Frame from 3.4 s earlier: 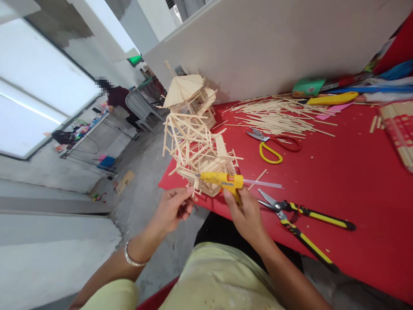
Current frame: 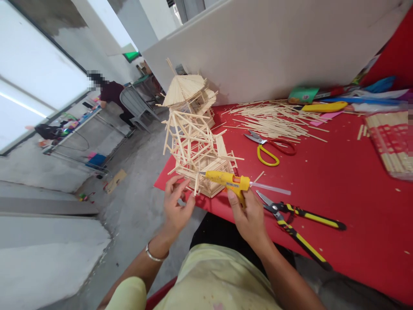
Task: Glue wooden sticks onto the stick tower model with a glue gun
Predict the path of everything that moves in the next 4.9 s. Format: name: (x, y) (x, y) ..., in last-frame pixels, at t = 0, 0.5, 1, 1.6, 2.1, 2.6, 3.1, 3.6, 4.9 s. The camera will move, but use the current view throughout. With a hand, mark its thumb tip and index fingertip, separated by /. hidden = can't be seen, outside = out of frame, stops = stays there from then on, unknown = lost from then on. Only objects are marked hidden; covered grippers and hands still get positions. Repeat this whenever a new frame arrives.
yellow hot glue gun: (231, 182) (231, 181) (235, 181) (235, 180) (242, 179) (242, 180) (239, 182) (236, 182) (232, 183)
left hand: (192, 193)/(190, 181) (201, 207)/(193, 188) (201, 200)/(189, 185) (199, 194)/(188, 181) (195, 193)/(185, 181) (195, 191)/(187, 181) (193, 201)/(187, 185) (192, 203)/(188, 186) (194, 204)/(193, 192)
right hand: (231, 194)/(230, 188) (230, 194)/(230, 193) (231, 192)/(233, 195) (232, 191)/(231, 193) (237, 189)/(237, 184) (237, 191)/(238, 186) (235, 194)/(237, 188) (234, 192)/(234, 189) (231, 193)/(231, 189)

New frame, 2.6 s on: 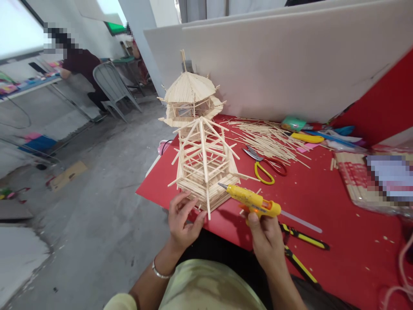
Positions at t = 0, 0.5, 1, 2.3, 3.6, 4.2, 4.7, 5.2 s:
yellow hot glue gun: (254, 201) (251, 203) (251, 204) (246, 205) (238, 205) stops
left hand: (201, 210)/(196, 199) (204, 225)/(199, 206) (204, 228)/(202, 208) (206, 230)/(209, 217) (205, 219)/(211, 215) (205, 216)/(210, 212) (206, 218)/(209, 212) (207, 220)/(205, 210)
right hand: (250, 214)/(248, 206) (248, 217)/(246, 209) (251, 217)/(246, 211) (247, 217)/(244, 211) (240, 218)/(238, 213) (241, 216)/(238, 213) (240, 215)/(237, 211) (243, 216)/(240, 213)

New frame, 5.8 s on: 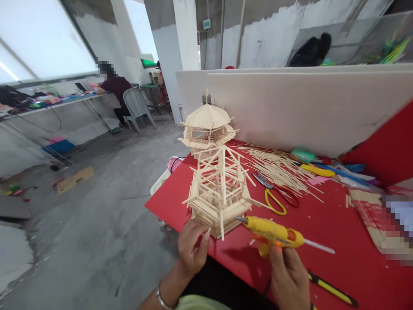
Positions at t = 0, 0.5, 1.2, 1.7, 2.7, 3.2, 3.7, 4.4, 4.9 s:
yellow hot glue gun: (274, 234) (286, 228) (285, 232) (295, 240) (275, 219) (266, 218) (271, 220) (279, 223) (248, 214)
stick tower model with open roof frame: (219, 189) (219, 189) (216, 176) (212, 173) stops
left hand: (206, 234)/(211, 230) (206, 232)/(207, 224) (193, 209)/(195, 203) (188, 202)/(189, 196) (220, 205)/(217, 208) (222, 207)/(220, 192) (222, 200)/(224, 187) (214, 197)/(217, 191) (207, 213)/(201, 227)
right hand: (271, 244)/(266, 243) (286, 239)/(276, 240) (289, 245)/(277, 246) (300, 254)/(286, 254) (251, 229)/(267, 231) (246, 218)/(255, 222) unknown

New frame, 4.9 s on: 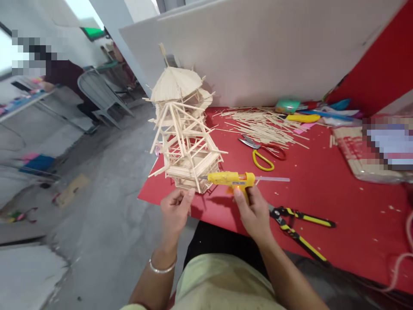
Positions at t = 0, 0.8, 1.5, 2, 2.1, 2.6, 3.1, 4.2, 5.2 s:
yellow hot glue gun: (233, 180) (230, 173) (227, 171) (226, 171) (227, 171) (226, 171) (226, 171) (227, 173) (228, 176)
stick tower model with open roof frame: (187, 150) (202, 148) stops
left hand: (191, 191)/(189, 205) (207, 188)/(203, 197) (206, 188)/(202, 197) (206, 188)/(202, 196) (206, 188)/(202, 196) (206, 189)/(197, 201) (205, 189)/(196, 201) (206, 190)/(199, 199) (206, 190)/(203, 197)
right hand: (237, 190)/(236, 192) (236, 181)/(233, 185) (232, 179)/(229, 182) (233, 178)/(229, 181) (233, 178)/(229, 181) (232, 178)/(229, 182) (232, 179)/(229, 184) (232, 182)/(228, 186) (234, 184)/(231, 190)

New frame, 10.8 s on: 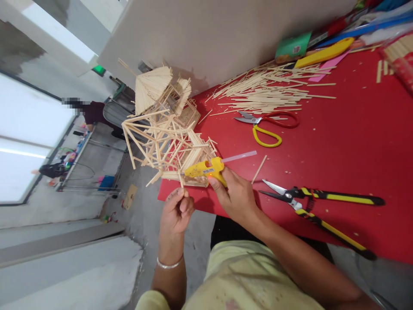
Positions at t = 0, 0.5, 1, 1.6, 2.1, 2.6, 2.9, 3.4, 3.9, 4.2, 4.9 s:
yellow hot glue gun: (207, 169) (207, 170) (209, 171) (209, 170) (199, 171) (179, 173) (161, 180) (147, 186) stops
stick tower model with open roof frame: (173, 150) (173, 149) (174, 150) (173, 149) (162, 157) (152, 168) (156, 173) (158, 175) stops
left hand: (185, 190)/(187, 196) (186, 191)/(187, 196) (185, 190)/(188, 196) (185, 189)/(187, 195) (181, 191)/(188, 196) (167, 195)/(183, 195) (165, 198)/(182, 196) (164, 202)/(179, 194) stops
right hand: (211, 178)/(214, 178) (213, 179)/(216, 180) (213, 180)/(216, 179) (213, 179)/(215, 176) (202, 182)/(215, 186) (179, 188)/(197, 194) (161, 196)/(175, 194) (143, 198)/(145, 181) (137, 198)/(142, 182) (137, 199)/(143, 184) (141, 198)/(144, 183)

